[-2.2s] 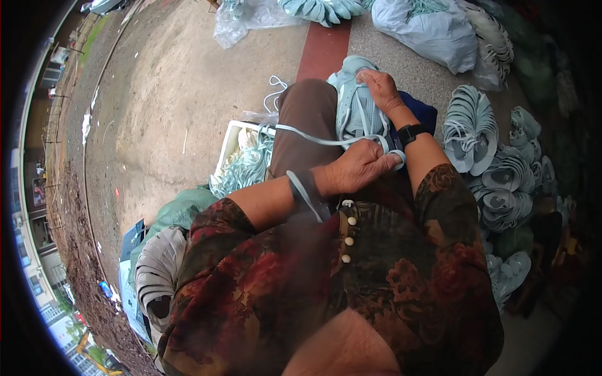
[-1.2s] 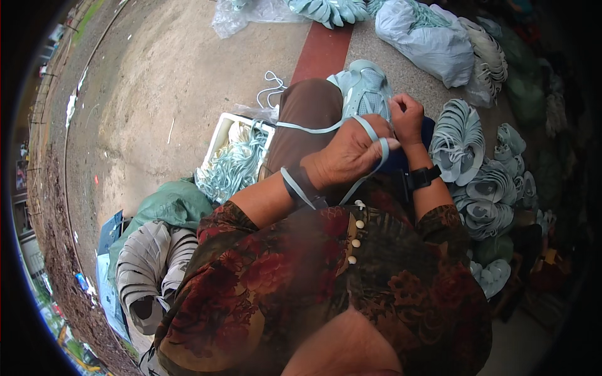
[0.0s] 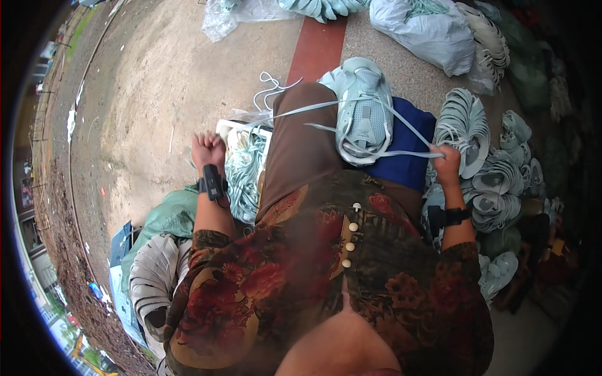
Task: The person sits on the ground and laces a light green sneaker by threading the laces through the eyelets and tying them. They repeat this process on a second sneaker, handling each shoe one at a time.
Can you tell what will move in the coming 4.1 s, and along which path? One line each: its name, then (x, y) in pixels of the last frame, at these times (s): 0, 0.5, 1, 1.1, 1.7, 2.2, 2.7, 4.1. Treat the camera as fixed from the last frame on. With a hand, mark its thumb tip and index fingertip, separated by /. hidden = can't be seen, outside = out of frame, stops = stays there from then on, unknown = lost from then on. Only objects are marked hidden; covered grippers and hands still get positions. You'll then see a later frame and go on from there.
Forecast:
left hand: (192, 134)/(201, 145) (312, 90)/(306, 85) (367, 90)/(363, 87) (367, 88)/(362, 84) (354, 101)/(350, 99) (230, 126)/(230, 127) (205, 191)/(205, 192) (344, 100)/(336, 103)
right hand: (430, 148)/(438, 156) (413, 118)/(417, 114) (375, 98)/(382, 95) (377, 97)/(383, 95) (394, 111)/(392, 109) (454, 158)/(452, 160) (456, 229)/(454, 229) (385, 97)/(389, 102)

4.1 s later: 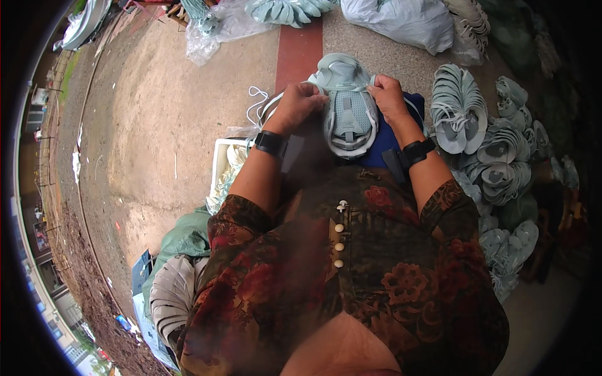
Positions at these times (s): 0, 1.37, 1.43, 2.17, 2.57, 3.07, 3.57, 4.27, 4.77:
light green shoelace: (347, 89) (342, 87) (344, 87) (346, 87) (334, 88) (331, 86) (363, 92) (377, 89) (343, 97)
left hand: (325, 98)/(318, 102) (326, 90)/(321, 93) (328, 91)/(324, 92) (339, 97)/(331, 93) (328, 96)/(327, 95) (323, 94)/(326, 92) (328, 88)/(328, 88) (352, 96)/(348, 96) (203, 174)/(202, 175)
right hand: (366, 86)/(371, 91) (359, 97)/(360, 92) (361, 95)/(363, 91) (364, 86)/(362, 85) (339, 94)/(340, 92) (335, 94)/(334, 92) (412, 102)/(411, 102) (398, 100)/(397, 102) (469, 155)/(469, 156)

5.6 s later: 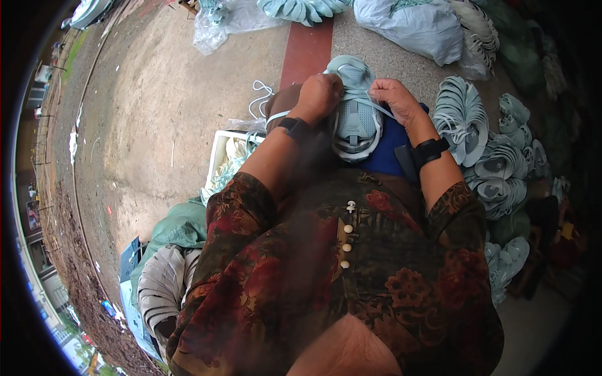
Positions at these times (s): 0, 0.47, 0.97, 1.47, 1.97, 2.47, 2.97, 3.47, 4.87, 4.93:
left hand: (339, 87)/(337, 87) (340, 84)/(338, 83) (342, 85)/(335, 92) (338, 87)/(328, 83) (312, 103)/(306, 102) (298, 103)/(300, 96) (302, 87)/(302, 84) (232, 143)/(232, 145) (326, 105)/(322, 108) (324, 106)/(321, 108)
right hand: (369, 96)/(372, 96) (375, 89)/(375, 90) (372, 90)/(371, 93) (382, 96)/(383, 94) (401, 109)/(403, 107) (404, 116)/(396, 107) (377, 95)/(375, 92) (452, 132)/(452, 132) (375, 100)/(380, 103) (375, 101)/(380, 101)

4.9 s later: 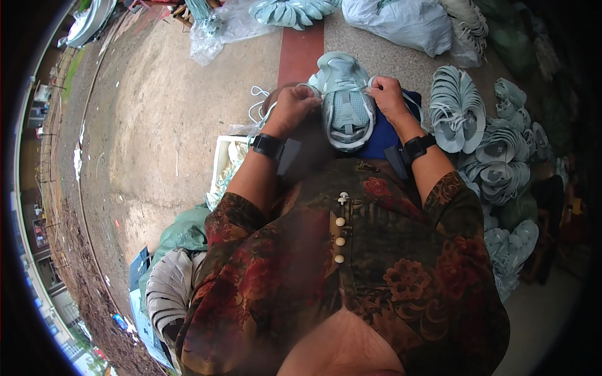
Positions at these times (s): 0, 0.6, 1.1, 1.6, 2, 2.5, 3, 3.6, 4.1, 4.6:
light green sneaker upper: (345, 102) (346, 100) (345, 100) (341, 95) (339, 95) (338, 97) (342, 93) (349, 98) (350, 90) (348, 95)
light green shoelace: (344, 88) (344, 87) (345, 86) (337, 88) (335, 89) (333, 91) (333, 91) (360, 89) (377, 86) (363, 91)
left hand: (318, 100)/(315, 103) (325, 90)/(325, 94) (328, 93)/(325, 92) (333, 90)/(328, 91) (338, 106)/(332, 103) (329, 98)/(330, 93) (326, 100)/(325, 97) (333, 98)/(332, 95) (357, 98)/(354, 99) (339, 111)/(348, 106)
right hand: (367, 92)/(372, 92) (363, 101)/(368, 96) (373, 98)/(370, 92) (341, 96)/(337, 91) (342, 97)/(342, 96) (336, 99)/(342, 96) (334, 101)/(334, 100) (362, 130)/(372, 132) (368, 119)/(374, 123) (361, 129)/(366, 130)

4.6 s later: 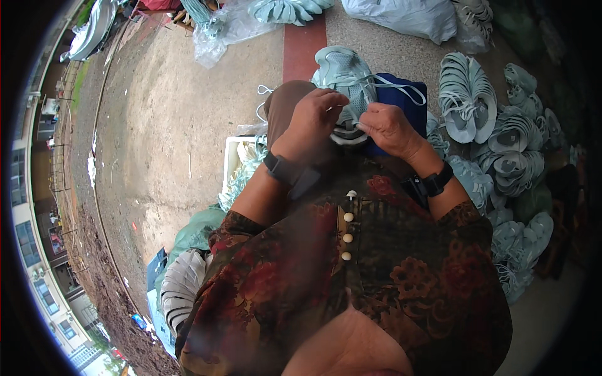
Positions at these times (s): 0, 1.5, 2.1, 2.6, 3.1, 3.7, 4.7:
light green shoelace: (361, 86) (358, 84) (353, 83) (349, 86) (351, 84) (357, 85) (342, 85)
left hand: (338, 108)/(347, 102) (337, 102)/(336, 100) (340, 100)/(336, 101) (338, 103)/(335, 104) (336, 98)/(334, 103) (341, 93)/(345, 89) (330, 121)/(331, 124)
right hand: (362, 126)/(368, 126) (363, 85)/(359, 91) (368, 85)/(366, 87) (367, 85)/(363, 87) (363, 86)/(361, 86) (367, 85)/(365, 86) (360, 93)/(364, 94)

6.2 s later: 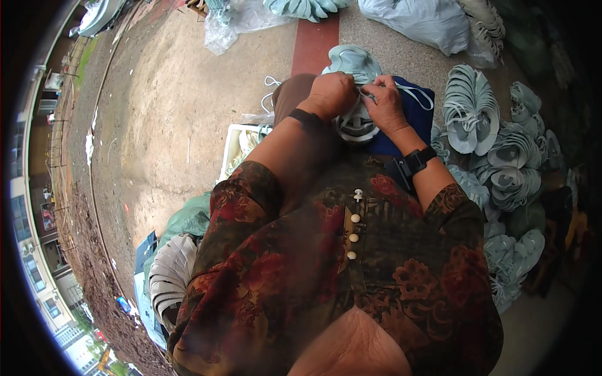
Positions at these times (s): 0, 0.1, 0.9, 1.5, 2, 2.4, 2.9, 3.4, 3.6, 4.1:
left hand: (352, 92)/(347, 91) (352, 91)/(348, 90) (348, 79)/(350, 83) (194, 132)/(195, 137) (343, 86)/(329, 89) (340, 70)/(341, 77) (332, 76)/(330, 74) (343, 78)/(345, 84) (341, 76)/(337, 84) (304, 82)/(302, 77)
right hand: (366, 95)/(365, 91) (366, 96)/(364, 90) (363, 93)/(361, 92) (478, 136)/(481, 137) (376, 83)/(381, 83) (378, 74)/(377, 75) (378, 82)/(378, 81) (379, 81)/(377, 84) (374, 74)/(378, 84) (417, 89)/(419, 88)

